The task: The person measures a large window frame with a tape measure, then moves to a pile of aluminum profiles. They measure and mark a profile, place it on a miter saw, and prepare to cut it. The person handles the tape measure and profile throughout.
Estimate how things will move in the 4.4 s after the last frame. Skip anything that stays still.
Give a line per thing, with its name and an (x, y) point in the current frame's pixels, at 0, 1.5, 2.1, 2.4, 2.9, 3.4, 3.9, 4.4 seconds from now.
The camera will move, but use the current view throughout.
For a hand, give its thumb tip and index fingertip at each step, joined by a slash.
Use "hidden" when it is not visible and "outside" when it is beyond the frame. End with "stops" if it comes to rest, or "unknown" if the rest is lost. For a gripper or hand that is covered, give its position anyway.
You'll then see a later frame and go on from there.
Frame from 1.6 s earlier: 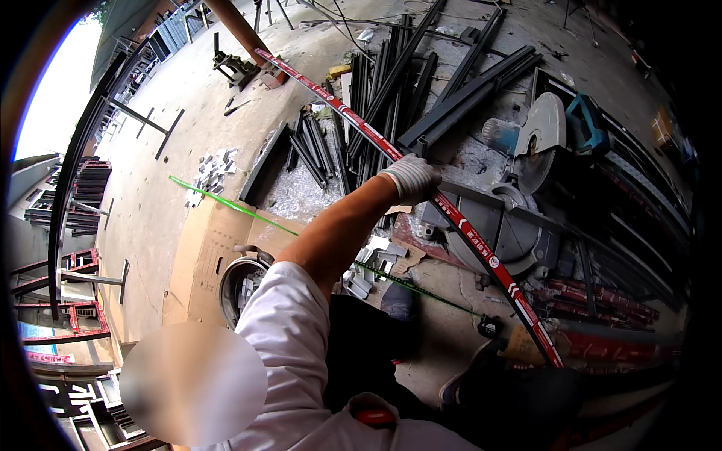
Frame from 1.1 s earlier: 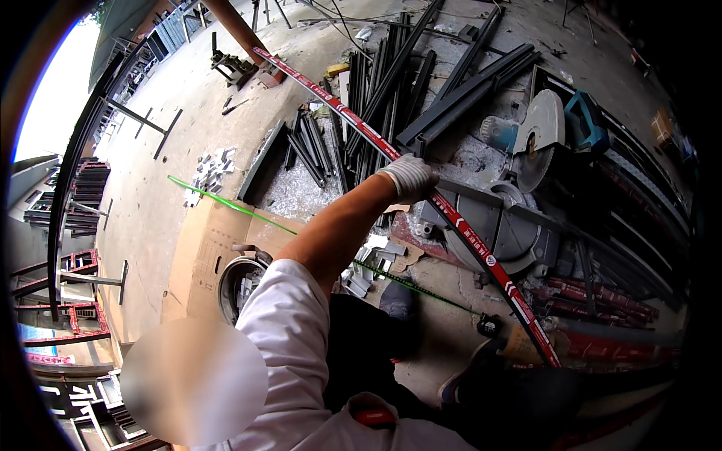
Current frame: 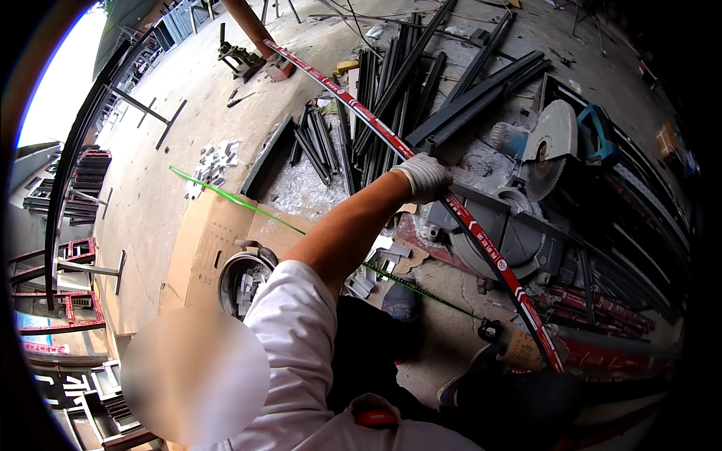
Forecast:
long black aluminum profile with red label film: (426, 175) (419, 178) (412, 167) (414, 166) (411, 167) (411, 165) (407, 173) (422, 217)
left hand: (440, 194)/(437, 188) (432, 202)/(427, 193) (421, 187)/(419, 180) (421, 186)/(420, 180) (419, 188)/(417, 182) (419, 187)/(419, 181) (416, 193)/(414, 185) (379, 202)/(379, 193)

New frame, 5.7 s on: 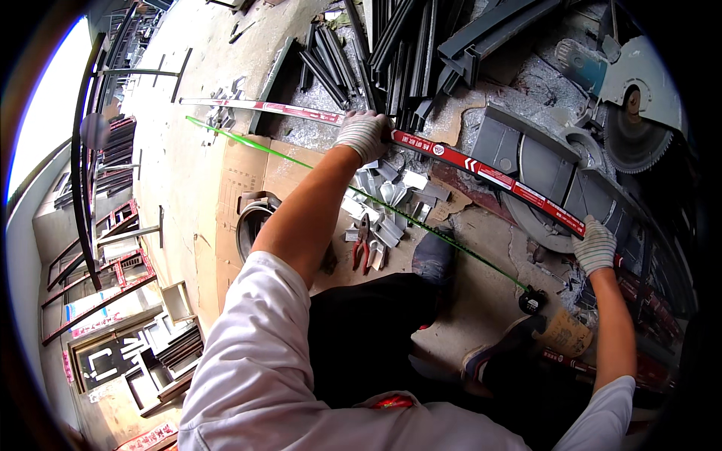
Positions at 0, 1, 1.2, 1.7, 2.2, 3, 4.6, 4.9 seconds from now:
long black aluminum profile with red label film: (393, 135) (441, 148) (445, 148) (440, 149) (460, 154) stops
tape measure with green blade and black case: (531, 301) (531, 301) (531, 301) (531, 301) (531, 301) (531, 301) (576, 236) (577, 230)
left hand: (389, 142)/(384, 132) (425, 141)/(413, 135) (425, 139)/(413, 134) (421, 140)/(406, 137) (437, 157)/(450, 145) (450, 178)/(463, 154) (465, 168)/(464, 158) (466, 168)/(465, 158)
right hand: (575, 236)/(587, 226) (560, 223)/(572, 214) (568, 216)/(575, 213) (579, 229)/(592, 225) (576, 225)/(588, 224) (545, 279)/(561, 269) (571, 236)/(572, 232) (569, 232)/(571, 229)

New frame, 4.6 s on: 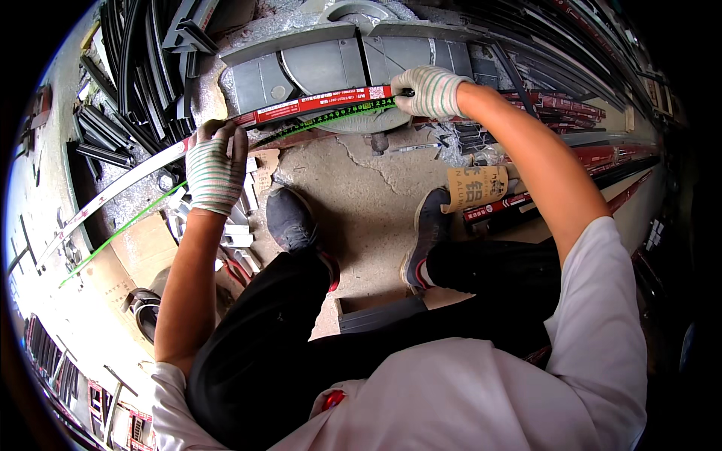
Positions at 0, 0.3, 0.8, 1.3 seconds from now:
long black aluminum profile with red label film: (231, 123) (233, 121) (217, 131) (191, 144)
left hand: (240, 131)/(235, 123) (242, 131)/(236, 123) (229, 158)/(228, 156) (188, 178)/(192, 163)

